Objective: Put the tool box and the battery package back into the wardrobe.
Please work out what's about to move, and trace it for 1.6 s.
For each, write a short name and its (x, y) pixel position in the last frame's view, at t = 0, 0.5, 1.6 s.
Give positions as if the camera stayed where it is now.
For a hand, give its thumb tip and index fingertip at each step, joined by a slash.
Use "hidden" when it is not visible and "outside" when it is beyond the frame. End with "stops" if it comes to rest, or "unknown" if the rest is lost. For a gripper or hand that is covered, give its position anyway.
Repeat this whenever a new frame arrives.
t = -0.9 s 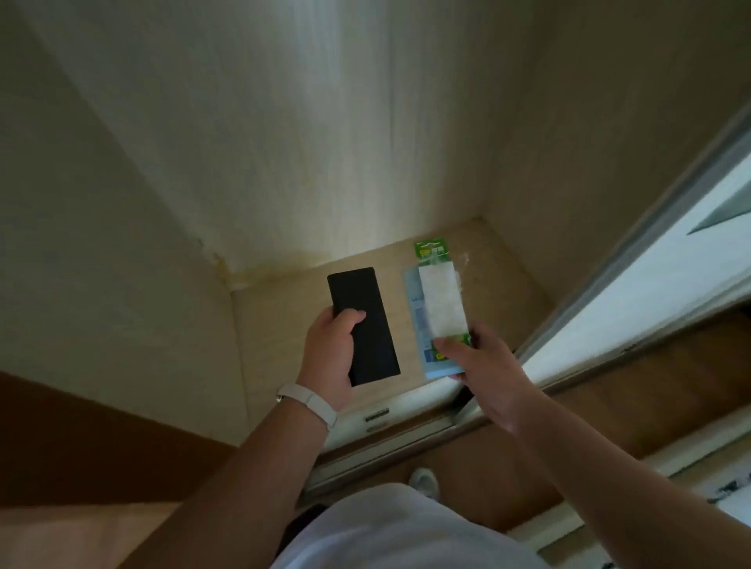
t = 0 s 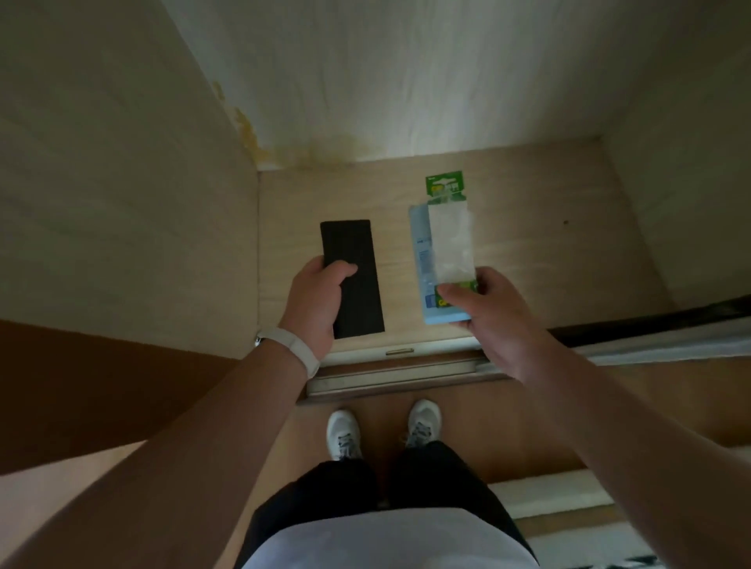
flat black tool box: (353, 278) (370, 275) (364, 271)
green and white battery package: (452, 239) (430, 247) (427, 239)
light blue carton: (429, 265) (417, 263) (412, 258)
left hand: (354, 268)/(353, 261) (371, 266)/(370, 263) (363, 262)/(355, 266)
right hand: (435, 289)/(446, 283) (420, 278)/(427, 277) (433, 268)/(434, 265)

